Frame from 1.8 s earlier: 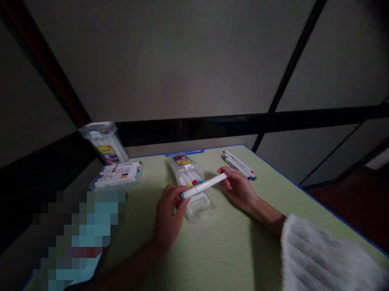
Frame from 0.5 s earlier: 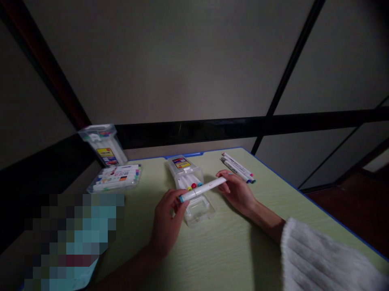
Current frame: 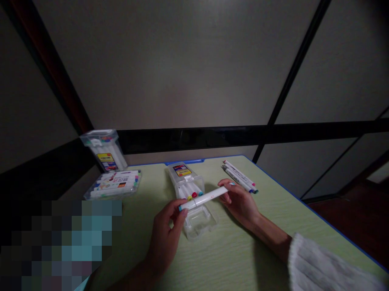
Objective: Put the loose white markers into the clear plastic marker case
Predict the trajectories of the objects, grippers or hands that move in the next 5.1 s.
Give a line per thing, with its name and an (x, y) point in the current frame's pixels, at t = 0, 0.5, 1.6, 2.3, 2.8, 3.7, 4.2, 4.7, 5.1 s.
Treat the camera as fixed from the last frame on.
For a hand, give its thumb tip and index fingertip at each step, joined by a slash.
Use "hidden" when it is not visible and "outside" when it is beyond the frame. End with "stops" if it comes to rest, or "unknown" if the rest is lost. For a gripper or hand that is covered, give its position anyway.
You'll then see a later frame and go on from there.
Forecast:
white marker with teal ends: (203, 199) (204, 197) (206, 198) (209, 199) (210, 200) (213, 186) (211, 191) (209, 192) (206, 192)
left hand: (185, 209)/(187, 204) (185, 210)/(184, 205) (188, 213)/(190, 206) (183, 208)/(185, 223) (180, 208)/(179, 230) (188, 212)/(190, 225) (190, 216)/(189, 228) stops
right hand: (225, 185)/(221, 186) (224, 186)/(223, 184) (230, 178)/(222, 183) (233, 177)/(222, 183) (235, 179)/(225, 185) (239, 182)/(230, 181) (231, 196)/(220, 190) (224, 202)/(213, 191) (222, 198)/(211, 192)

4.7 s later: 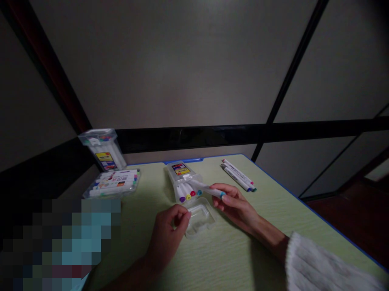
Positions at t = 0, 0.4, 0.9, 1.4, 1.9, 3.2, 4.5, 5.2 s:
white marker with teal ends: (207, 189) (204, 189) (202, 190) (199, 190) (197, 188) (196, 188) (194, 187) (193, 185)
left hand: (188, 213)/(188, 225) (188, 214)/(187, 226) (188, 213)/(186, 225) (188, 213)/(187, 224) (188, 213)/(188, 225) (195, 226)/(204, 204) stops
right hand: (222, 199)/(211, 189) (219, 195)/(209, 190) (215, 198)/(205, 191) (212, 198)/(202, 192) (207, 199)/(201, 194) (205, 200)/(199, 191) (203, 202)/(197, 196) (203, 203)/(195, 189)

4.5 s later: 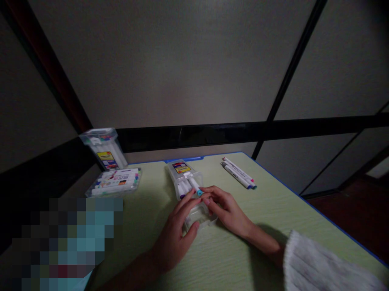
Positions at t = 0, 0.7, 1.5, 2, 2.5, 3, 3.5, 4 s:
left hand: (194, 222)/(203, 200) (194, 221)/(202, 200) (196, 224)/(205, 200) (195, 224)/(204, 202) (195, 224)/(205, 201) (195, 222)/(206, 207) (195, 222)/(204, 218) (194, 221)/(203, 220)
right hand: (203, 199)/(197, 193) (203, 200)/(196, 187) (202, 201)/(195, 185) (203, 201)/(197, 188) (202, 201)/(196, 186) (204, 200)/(197, 191) (215, 185)/(221, 193) (238, 178)/(242, 176)

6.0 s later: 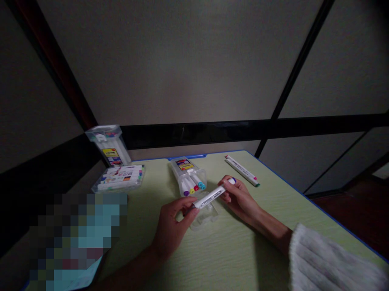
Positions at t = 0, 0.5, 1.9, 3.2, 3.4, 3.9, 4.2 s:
left hand: (195, 209)/(197, 202) (198, 211)/(200, 203) (194, 204)/(194, 194) (195, 209)/(198, 206) (193, 205)/(196, 198) stops
right hand: (224, 181)/(223, 188) (228, 174)/(219, 185) stops

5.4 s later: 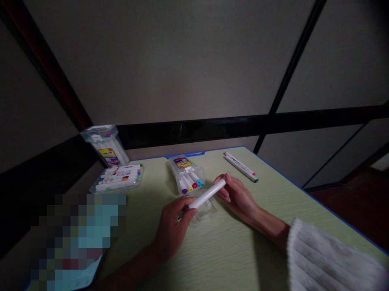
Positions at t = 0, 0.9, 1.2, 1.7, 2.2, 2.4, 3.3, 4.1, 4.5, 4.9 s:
white marker with dark blue ends: (205, 196) (202, 192) (202, 191) (204, 193) (204, 193) (205, 193) (211, 188) (211, 180) (209, 179) (204, 177)
left hand: (194, 209)/(199, 205) (191, 203)/(193, 194) (190, 200)/(192, 192) (192, 204)/(197, 198) (191, 204)/(196, 201) (193, 206)/(196, 202) (194, 207)/(196, 203) (194, 207)/(197, 206) stops
right hand: (224, 172)/(216, 185) (222, 173)/(215, 179) (223, 173)/(214, 180) (224, 172)/(216, 181) (225, 172)/(216, 181) (226, 172)/(216, 180) (233, 168)/(226, 176) (234, 168)/(228, 174) (231, 169)/(224, 172) (227, 174)/(219, 174)

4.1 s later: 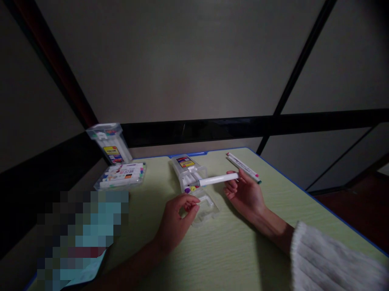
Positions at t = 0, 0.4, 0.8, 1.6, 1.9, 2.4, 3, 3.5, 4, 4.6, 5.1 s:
white marker with dark blue ends: (214, 180) (212, 178) (207, 177) (207, 178) (204, 180) (201, 185) (200, 186) (199, 186) (197, 185) stops
left hand: (196, 206)/(200, 205) (196, 206)/(200, 206) (196, 206)/(200, 206) (196, 206)/(199, 205) (196, 206)/(199, 206) (196, 205)/(199, 198) (196, 206)/(201, 189) (195, 206)/(201, 189) (195, 205)/(200, 187) stops
right hand: (237, 168)/(231, 174) (235, 170)/(228, 173) (231, 174)/(223, 174) (227, 177)/(217, 177) (220, 182)/(212, 181) (212, 194)/(205, 188) (208, 199)/(203, 192) (206, 203)/(204, 191) (208, 198)/(203, 193) (208, 196)/(199, 186) (207, 197)/(198, 185)

